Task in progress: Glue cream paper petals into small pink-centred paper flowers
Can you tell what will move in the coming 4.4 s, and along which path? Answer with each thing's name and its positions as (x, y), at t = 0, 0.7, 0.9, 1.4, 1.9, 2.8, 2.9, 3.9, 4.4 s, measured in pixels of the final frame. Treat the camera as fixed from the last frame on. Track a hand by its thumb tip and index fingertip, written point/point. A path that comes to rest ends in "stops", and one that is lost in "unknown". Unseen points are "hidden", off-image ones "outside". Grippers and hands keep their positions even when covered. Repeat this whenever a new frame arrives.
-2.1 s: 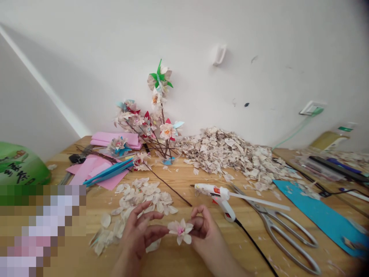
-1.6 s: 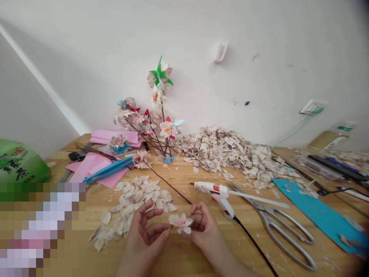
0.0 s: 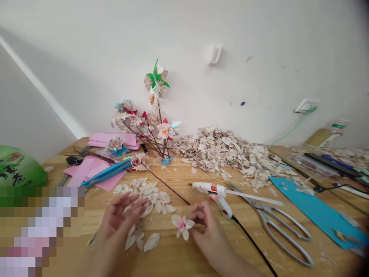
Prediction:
small pink-centred paper flower: (182, 225) (177, 238) stops
left hand: (142, 204)/(131, 194) (154, 216)/(145, 205) (164, 227)/(157, 212) (168, 231)/(163, 216) (166, 230)/(161, 216) (140, 240)/(146, 203) (141, 255)/(156, 211) (126, 206)/(126, 184) (126, 206)/(125, 185)
right hand: (189, 226)/(192, 214) (192, 232)/(180, 215) (194, 228)/(185, 210) (178, 234)/(184, 220) (182, 224)/(187, 211) (204, 197)/(205, 213) (204, 198)/(206, 214) (171, 210)/(157, 200) (168, 205)/(161, 195)

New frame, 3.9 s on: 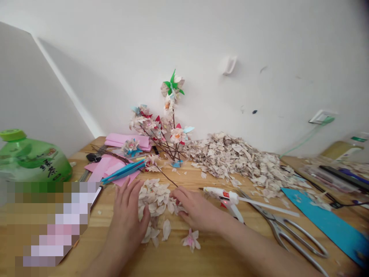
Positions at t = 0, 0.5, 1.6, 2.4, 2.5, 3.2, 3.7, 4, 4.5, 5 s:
left hand: (144, 203)/(145, 183) (145, 203)/(145, 184) (143, 209)/(149, 192) (144, 194)/(141, 187) (143, 195)/(140, 187) (138, 194)/(134, 187) (133, 191)/(128, 178) (145, 197)/(143, 184) stops
right hand: (184, 211)/(171, 200) (182, 207)/(175, 196) (167, 208)/(161, 187) (167, 197)/(160, 186) (167, 198)/(158, 187) (158, 202)/(151, 190) (164, 195)/(153, 184) (165, 194)/(158, 185) (165, 197)/(159, 186) (163, 193)/(157, 184)

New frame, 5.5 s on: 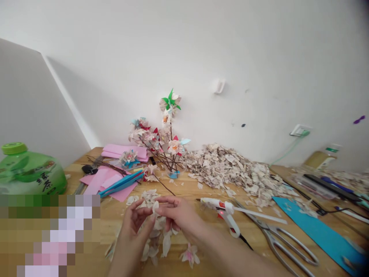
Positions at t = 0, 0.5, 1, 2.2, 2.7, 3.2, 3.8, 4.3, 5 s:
cream paper petal: (156, 207) (159, 210) (152, 209) (157, 213) (164, 228) (164, 227) (165, 222) stops
left hand: (152, 214)/(142, 202) (157, 215)/(143, 202) (151, 214)/(142, 202) (154, 220)/(153, 205) (165, 227)/(158, 210) (166, 225)/(157, 208) (164, 221)/(154, 206) (166, 222)/(156, 209) (167, 222)/(155, 210)
right hand: (155, 210)/(153, 202) (160, 210)/(157, 201) (156, 211)/(156, 202) (163, 222)/(161, 207) (170, 235)/(169, 215) (174, 231)/(174, 216) (167, 222)/(175, 211) (169, 217)/(179, 210) (239, 234)/(240, 232)

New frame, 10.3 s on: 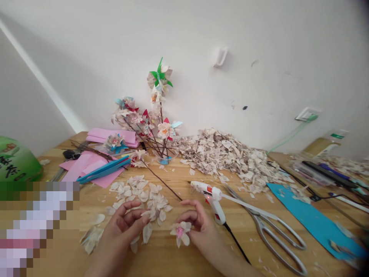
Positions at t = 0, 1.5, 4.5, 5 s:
small pink-centred paper flower: (180, 232) (178, 237) (169, 253) (169, 258)
cream paper petal: (147, 215) (157, 225) hidden hidden
left hand: (150, 212)/(139, 203) (156, 223)/(148, 210) unknown
right hand: (180, 232)/(181, 206) (180, 236)/(185, 213) (183, 247)/(179, 230) (184, 249)/(177, 240)

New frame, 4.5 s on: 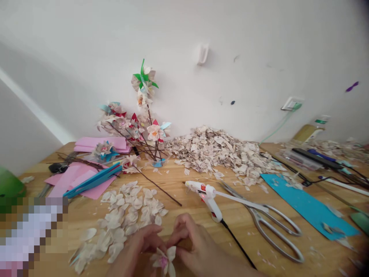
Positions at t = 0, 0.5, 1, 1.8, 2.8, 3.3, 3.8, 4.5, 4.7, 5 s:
small pink-centred paper flower: (164, 261) (165, 266) (164, 272) (166, 255) (167, 247) (170, 242) (182, 234) (170, 238) stops
right hand: (179, 252)/(175, 234) (181, 253)/(174, 245) (178, 257)/(171, 253) (174, 244)/(179, 237) (171, 241)/(179, 222) (184, 236)/(175, 224) (189, 233)/(175, 220) (188, 212)/(178, 216) (188, 214)/(178, 216) (192, 205)/(177, 214)

